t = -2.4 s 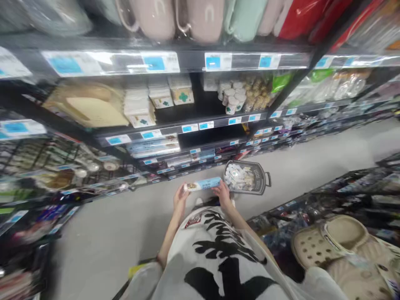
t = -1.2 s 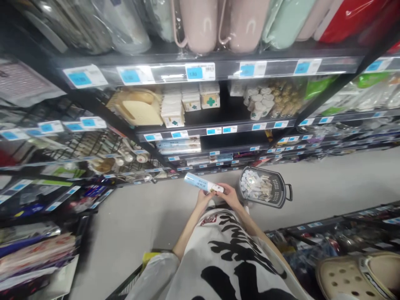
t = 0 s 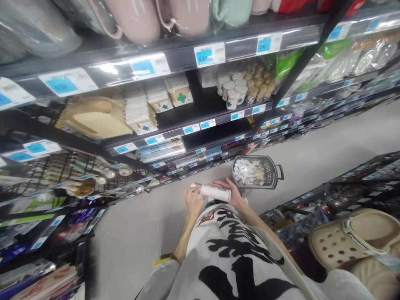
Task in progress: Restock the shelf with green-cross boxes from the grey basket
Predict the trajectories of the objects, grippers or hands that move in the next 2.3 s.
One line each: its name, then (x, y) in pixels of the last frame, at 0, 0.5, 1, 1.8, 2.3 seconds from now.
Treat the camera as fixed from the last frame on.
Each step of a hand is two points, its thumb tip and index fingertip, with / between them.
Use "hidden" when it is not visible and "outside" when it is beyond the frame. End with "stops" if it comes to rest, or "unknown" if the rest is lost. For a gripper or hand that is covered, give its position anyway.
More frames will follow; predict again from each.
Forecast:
light blue and white roll pack: (211, 192) (208, 185) (228, 183) (232, 126) (231, 119)
left hand: (205, 193)/(202, 187) (221, 191)/(217, 187) (223, 186)/(219, 179) (228, 129)/(226, 127) (228, 121)/(225, 119)
right hand: (226, 178)/(216, 183) (227, 186)/(223, 184) (246, 181)/(242, 180) (255, 200)/(255, 197) (257, 201)/(258, 198)

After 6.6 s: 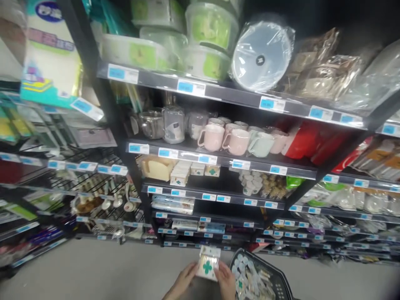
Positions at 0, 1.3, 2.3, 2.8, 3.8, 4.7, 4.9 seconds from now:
green-cross toothpick box: (208, 264) (196, 254) (198, 255) (209, 265) (213, 171) stops
left hand: (200, 265)/(202, 264) (183, 253)/(206, 244) (191, 255)/(190, 240) (206, 264)/(211, 249) (211, 171)/(210, 167) (213, 175)/(214, 169) (212, 175)/(214, 168)
right hand: (214, 267)/(215, 261) (197, 275)/(194, 259) (201, 261)/(203, 250) (215, 265)/(217, 258) (233, 286)/(231, 285) (229, 280)/(227, 280) (229, 282)/(227, 281)

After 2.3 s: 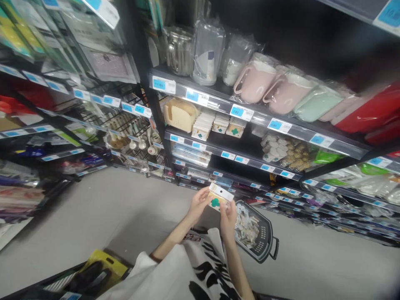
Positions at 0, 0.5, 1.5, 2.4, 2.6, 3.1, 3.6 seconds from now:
green-cross toothpick box: (218, 198) (226, 207) (237, 132) stops
left hand: (214, 197)/(212, 186) (223, 205)/(228, 197) (235, 130)/(234, 127) (237, 136)/(239, 129) stops
right hand: (222, 202)/(222, 196) (231, 207)/(232, 203) (241, 223)/(238, 222) (238, 219)/(235, 218) stops

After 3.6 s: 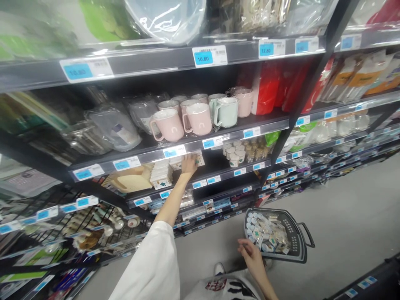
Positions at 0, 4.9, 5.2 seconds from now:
green-cross toothpick box: (198, 159) (196, 175) (196, 175)
left hand: (196, 162)/(196, 156) (198, 248)/(201, 240) (194, 252)/(196, 246)
right hand: (240, 245)/(238, 244) (202, 227)/(201, 225) (199, 230)/(198, 228)

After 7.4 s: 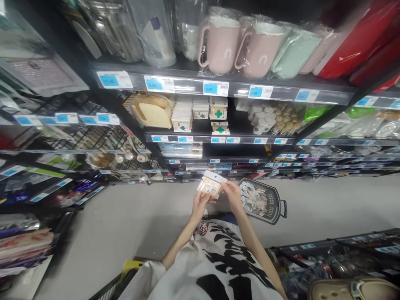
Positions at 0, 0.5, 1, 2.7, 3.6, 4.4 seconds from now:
green-cross toothpick box: (211, 184) (212, 194) (228, 189) (227, 124) (220, 113) (218, 113)
left hand: (211, 194)/(210, 191) (210, 198)/(216, 202) (215, 141)/(216, 138) (215, 123)/(216, 114) (218, 127)/(222, 119) (220, 126)/(221, 118)
right hand: (222, 183)/(222, 185) (213, 199)/(214, 189) (232, 188)/(234, 181) (228, 124)/(233, 120) (222, 114)/(227, 114) (220, 114)/(223, 111)

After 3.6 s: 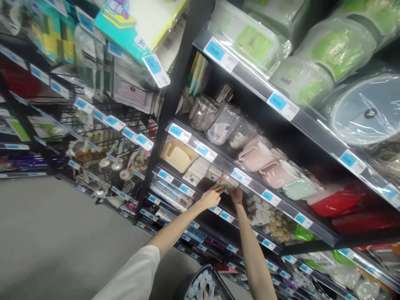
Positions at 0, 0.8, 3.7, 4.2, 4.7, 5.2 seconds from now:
green-cross toothpick box: hidden hidden hidden hidden (193, 285) (165, 240)
right hand: (228, 186)/(231, 188) (227, 185)/(229, 184) outside unknown

